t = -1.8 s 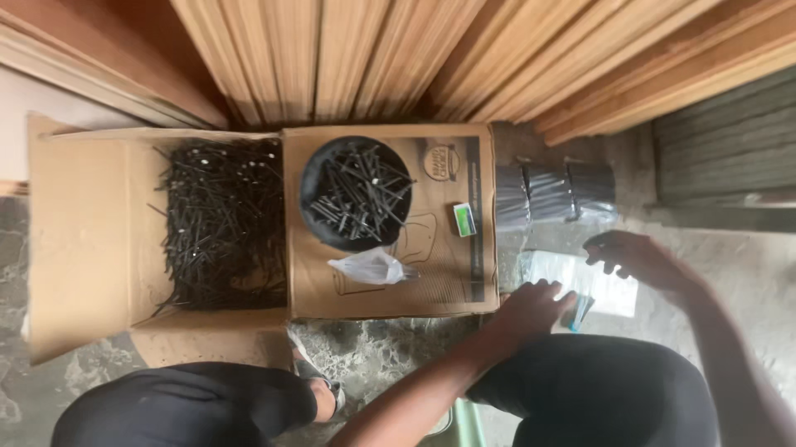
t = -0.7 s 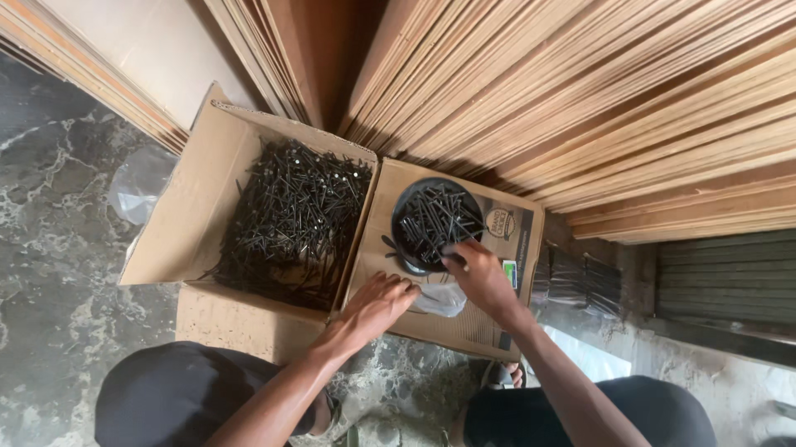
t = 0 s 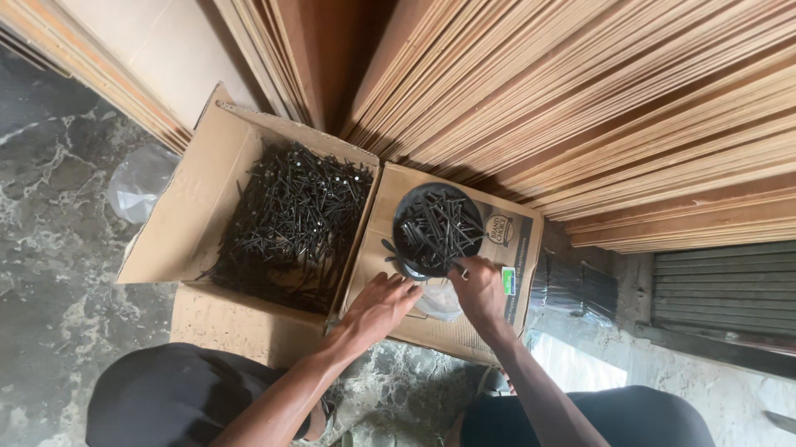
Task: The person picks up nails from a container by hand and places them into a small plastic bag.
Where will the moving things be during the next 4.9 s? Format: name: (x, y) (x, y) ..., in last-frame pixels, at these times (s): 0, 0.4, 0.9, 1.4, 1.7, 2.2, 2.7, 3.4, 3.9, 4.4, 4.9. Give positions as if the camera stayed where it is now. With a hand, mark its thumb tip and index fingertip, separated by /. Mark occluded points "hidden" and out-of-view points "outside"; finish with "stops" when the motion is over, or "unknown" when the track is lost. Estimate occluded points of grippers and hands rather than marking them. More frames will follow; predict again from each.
small clear plastic bag: (438, 300) (436, 301) (436, 304) (440, 306) (434, 316) (428, 313) (429, 316) (431, 311) (436, 307) (437, 312) (445, 312)
small bunch of black nails: hidden hidden (445, 257) (469, 304) (440, 310) (439, 316) (438, 319) hidden hidden hidden hidden
left hand: (399, 300)/(413, 297) (404, 304)/(420, 299) (407, 306)/(418, 303) (407, 317)/(418, 316) (412, 313)/(419, 315) (412, 310)/(413, 316) (414, 314)/(415, 320) (409, 312)/(422, 312) (408, 311)/(423, 311) (403, 319)/(418, 323) (412, 320)/(410, 328)
right hand: (448, 269)/(448, 267) (438, 265)/(441, 267) (436, 261)/(440, 259) (467, 306)/(464, 301) (456, 324)/(452, 320) (466, 330)/(459, 333) (465, 328)/(462, 336) (467, 313)/(451, 320) (483, 314)/(468, 326) (480, 321)/(458, 326) (445, 263)/(445, 256)

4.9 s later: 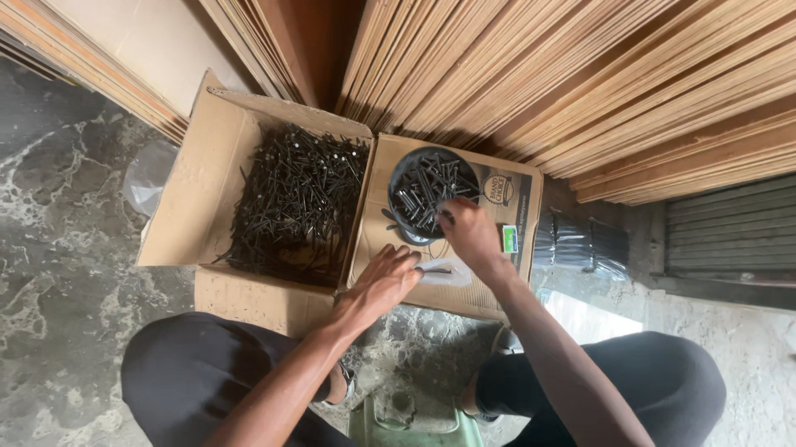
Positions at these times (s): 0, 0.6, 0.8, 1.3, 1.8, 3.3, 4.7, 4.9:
small bunch of black nails: hidden hidden hidden (456, 201) (439, 202) (463, 255) (435, 275) hidden
right hand: (439, 224)/(438, 217) (430, 203)/(436, 200) (431, 209)/(439, 214) (452, 201)/(453, 200) (432, 211)/(447, 215) (462, 270)/(462, 266) (437, 291)/(449, 282) (446, 279)/(453, 282)

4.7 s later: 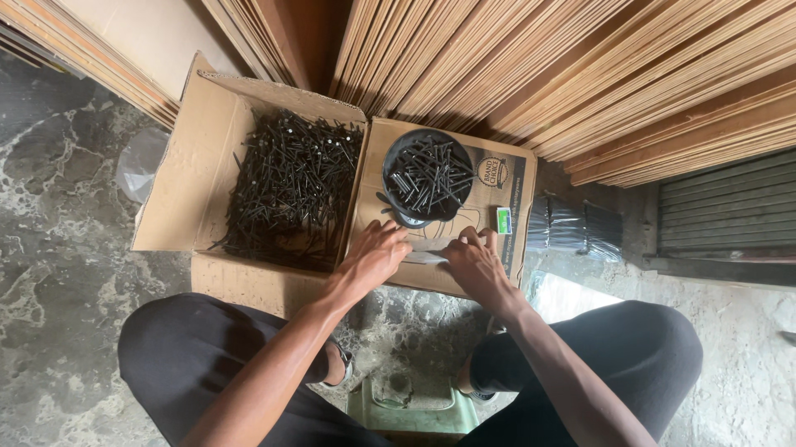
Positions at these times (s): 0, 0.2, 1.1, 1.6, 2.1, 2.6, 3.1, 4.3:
small bunch of black nails: hidden hidden hidden hidden hidden (428, 154) (436, 155) (420, 245)
left hand: (391, 253)/(399, 259) (393, 250)/(401, 255) (398, 254)/(403, 260) (394, 259)/(395, 263) (398, 262)/(401, 262) (404, 263)/(407, 261) (404, 257)/(410, 258) (398, 240)/(402, 245)
right hand: (432, 268)/(444, 259) (441, 256)/(448, 260) (462, 186)/(462, 186) (436, 138)/(439, 132) (426, 171)/(431, 162) (420, 161)/(423, 157) (433, 154)/(437, 149) (431, 251)/(430, 254)

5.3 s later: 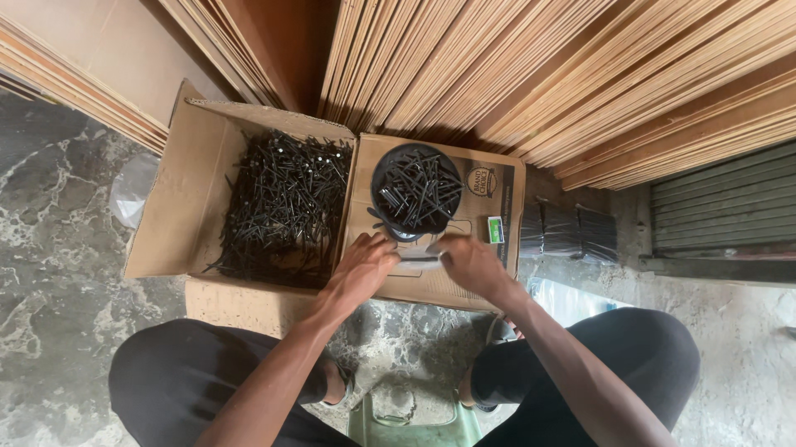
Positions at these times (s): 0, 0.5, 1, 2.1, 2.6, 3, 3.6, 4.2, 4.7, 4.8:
small clear plastic bag: (417, 258) (415, 254) (407, 256) (418, 253) (415, 250) (426, 249) (432, 246) (429, 249) (421, 256) (420, 256)
small bunch of black nails: hidden hidden hidden (464, 237) (441, 247) (436, 257) (439, 254) stops
left hand: (380, 264)/(388, 268) (386, 266)/(387, 274) (384, 262)/(381, 271) (384, 274)/(382, 275) (387, 281)/(392, 279) (408, 281)/(407, 284) (409, 278)/(400, 285) (413, 281)/(406, 286) (393, 277)/(393, 282) (392, 276)/(394, 282)
right hand: (446, 251)/(433, 253) (424, 218)/(431, 213) (405, 218)/(417, 221) (454, 246)/(454, 242) (429, 256)/(429, 247) (419, 266)/(422, 260) (421, 264)/(423, 255) (420, 263)/(421, 257) (426, 253)/(424, 245) (429, 256)/(424, 251)

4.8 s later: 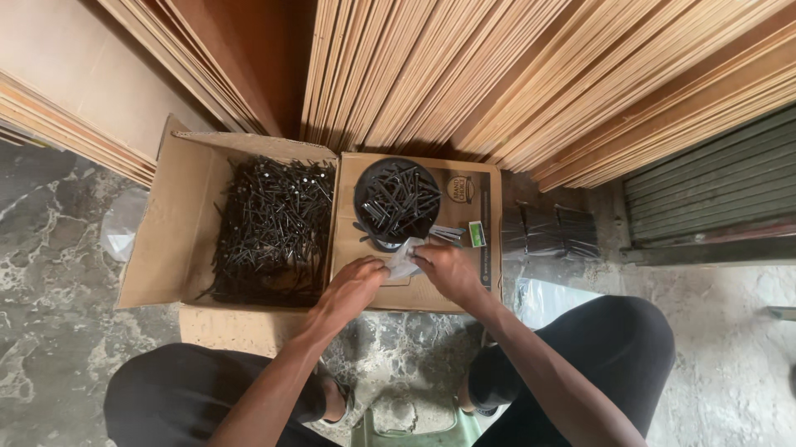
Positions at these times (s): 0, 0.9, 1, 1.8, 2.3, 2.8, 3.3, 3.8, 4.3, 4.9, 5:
small bunch of black nails: (417, 252) (402, 268) (402, 268) (403, 265) hidden hidden hidden hidden hidden hidden hidden
small bunch of black nails: hidden hidden hidden hidden hidden hidden hidden (390, 206) (414, 228) (403, 270) (404, 270)
left hand: (378, 281)/(380, 286) (371, 276)/(376, 276) (371, 276)/(377, 276) (370, 274)/(378, 274) (365, 275)/(374, 270) (369, 281)/(379, 280) (372, 284)/(371, 293) (369, 281)/(368, 288) (370, 280)/(368, 286) (374, 273)/(375, 275) (374, 272)/(377, 273)
right hand: (411, 259)/(407, 255) (424, 272)/(416, 281) (426, 271)/(417, 280) (432, 270)/(421, 277) (427, 265)/(416, 274) (432, 271)/(418, 280) (385, 206)/(394, 198) (389, 210)/(396, 207) (414, 232)/(411, 227) (423, 278)/(419, 277) (425, 277)/(420, 278)

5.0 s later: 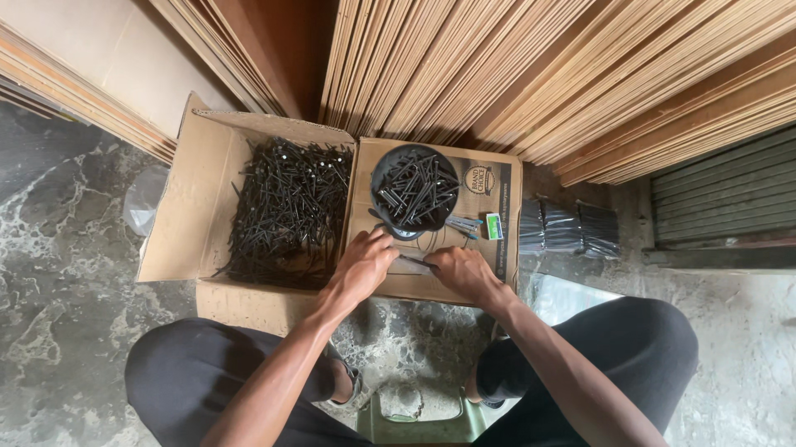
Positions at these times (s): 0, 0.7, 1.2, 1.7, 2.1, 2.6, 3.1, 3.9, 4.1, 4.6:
small bunch of black nails: hidden hidden hidden (431, 198) (428, 199) (430, 204) (424, 213) (433, 236) (431, 250) (427, 253)
left hand: (388, 261)/(390, 262) (381, 262)/(396, 264) (389, 268)/(392, 273) (383, 266)/(380, 275) (382, 267)/(380, 274) stops
right hand: (439, 269)/(434, 269) (447, 257)/(436, 265) (431, 203)/(428, 190) (423, 205)/(430, 192) (424, 200)/(429, 192) (428, 208)/(432, 201) (420, 222)/(423, 218) (451, 247)/(448, 244) (456, 256)/(450, 255) (429, 258)/(435, 261)

